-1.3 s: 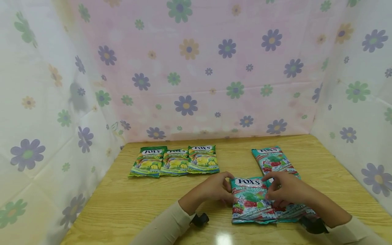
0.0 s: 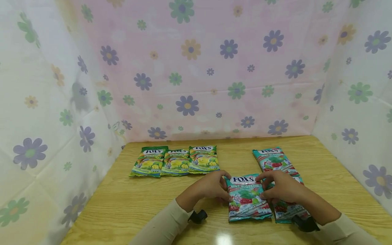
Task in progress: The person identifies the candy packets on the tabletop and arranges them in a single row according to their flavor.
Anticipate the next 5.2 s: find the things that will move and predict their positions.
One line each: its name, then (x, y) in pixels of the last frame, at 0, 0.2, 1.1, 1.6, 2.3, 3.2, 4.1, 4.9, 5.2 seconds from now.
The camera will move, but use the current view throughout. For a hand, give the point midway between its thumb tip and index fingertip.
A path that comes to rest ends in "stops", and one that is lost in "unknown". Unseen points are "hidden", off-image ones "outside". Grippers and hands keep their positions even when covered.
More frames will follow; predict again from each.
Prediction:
teal Fox's mint candy packet: (247, 198) (247, 197) (248, 188) (247, 178) (242, 162) (233, 154) (231, 158) stops
left hand: (228, 189) (228, 188) (229, 180) (229, 171) (225, 157) (217, 152) (217, 156) stops
right hand: (253, 189) (253, 188) (253, 178) (253, 168) (248, 153) (241, 149) (238, 155) (239, 160) (238, 161)

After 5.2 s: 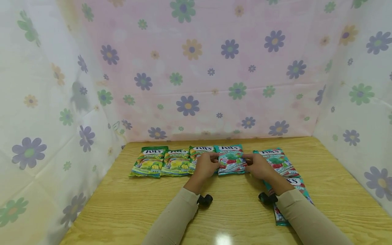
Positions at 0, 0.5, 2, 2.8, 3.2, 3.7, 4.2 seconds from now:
left hand: (217, 159) (217, 160) (249, 154) (263, 159) (265, 163) (266, 162) (261, 158)
right hand: (239, 162) (238, 162) (265, 143) (283, 152) (282, 157) (282, 156) (278, 154)

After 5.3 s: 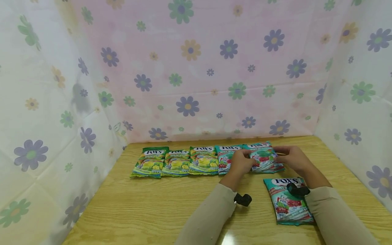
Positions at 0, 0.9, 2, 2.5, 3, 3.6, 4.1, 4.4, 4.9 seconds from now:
teal Fox's mint candy packet: (290, 201) (290, 201) (290, 201) (290, 201) (290, 201) (290, 201) (294, 201) (295, 200) (299, 194)
left hand: (251, 155) (249, 158) (249, 157) (254, 157) (264, 167) (271, 186) (274, 196) (276, 197) (280, 190)
right hand: (268, 152) (268, 155) (268, 158) (276, 158) (295, 168) (306, 187) (301, 189) (302, 188) (306, 182)

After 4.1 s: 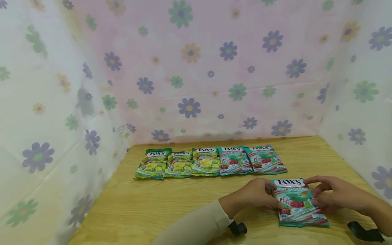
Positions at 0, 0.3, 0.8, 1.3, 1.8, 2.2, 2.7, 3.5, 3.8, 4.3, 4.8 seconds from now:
teal Fox's mint candy packet: (297, 201) (298, 201) (301, 195) (304, 183) (305, 166) (303, 151) (297, 149) (293, 154) stops
left hand: (276, 196) (278, 198) (282, 191) (285, 180) (288, 164) (286, 151) (282, 143) stops
right hand: (304, 190) (305, 189) (309, 182) (311, 171) (310, 155) (309, 143) (308, 143) (299, 150) stops

